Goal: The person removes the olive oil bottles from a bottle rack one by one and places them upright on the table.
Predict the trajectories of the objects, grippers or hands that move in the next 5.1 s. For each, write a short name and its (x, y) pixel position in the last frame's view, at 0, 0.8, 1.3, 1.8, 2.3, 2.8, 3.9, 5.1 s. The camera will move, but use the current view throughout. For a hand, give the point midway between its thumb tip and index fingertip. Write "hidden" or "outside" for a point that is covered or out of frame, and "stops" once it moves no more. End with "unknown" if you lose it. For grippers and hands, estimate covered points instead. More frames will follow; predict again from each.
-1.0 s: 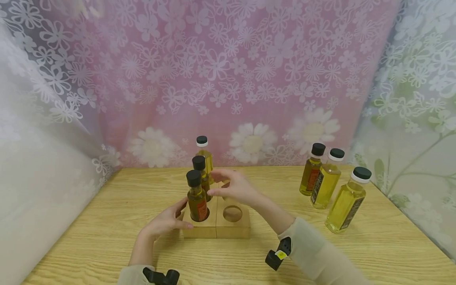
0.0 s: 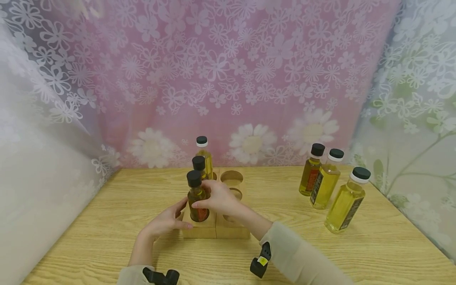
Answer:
small olive oil bottle with black cap and red label: (197, 198) (207, 183) (226, 171) (252, 164) (267, 165) (273, 168) stops
right hand: (198, 197) (209, 177) (229, 163) (255, 156) (272, 155) (277, 159) (279, 161) (280, 170)

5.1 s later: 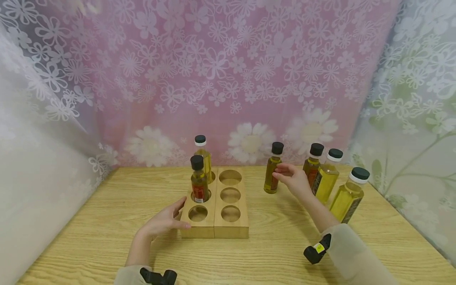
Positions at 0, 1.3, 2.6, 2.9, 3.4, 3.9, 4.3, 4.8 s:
small olive oil bottle with black cap and red label: (199, 180) (199, 180) (199, 180) (200, 180) (204, 175) (224, 165) (248, 164) (269, 175)
right hand: (279, 169) (229, 165) (204, 177) (204, 178) (208, 170) (228, 158) (253, 156) (275, 167)

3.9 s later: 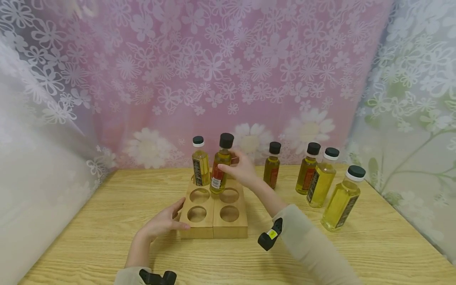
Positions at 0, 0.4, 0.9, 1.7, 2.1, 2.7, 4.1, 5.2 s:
small olive oil bottle with black cap and red label: (222, 165) (246, 164) (267, 175) (273, 182) stops
light olive oil bottle with white collar and dark label: (200, 162) (200, 162) (200, 162) (200, 162) (200, 162) (200, 162) (200, 162) (217, 148)
right hand: (226, 158) (251, 157) (273, 166) (278, 174) (286, 169) (272, 161) (205, 153) (220, 138)

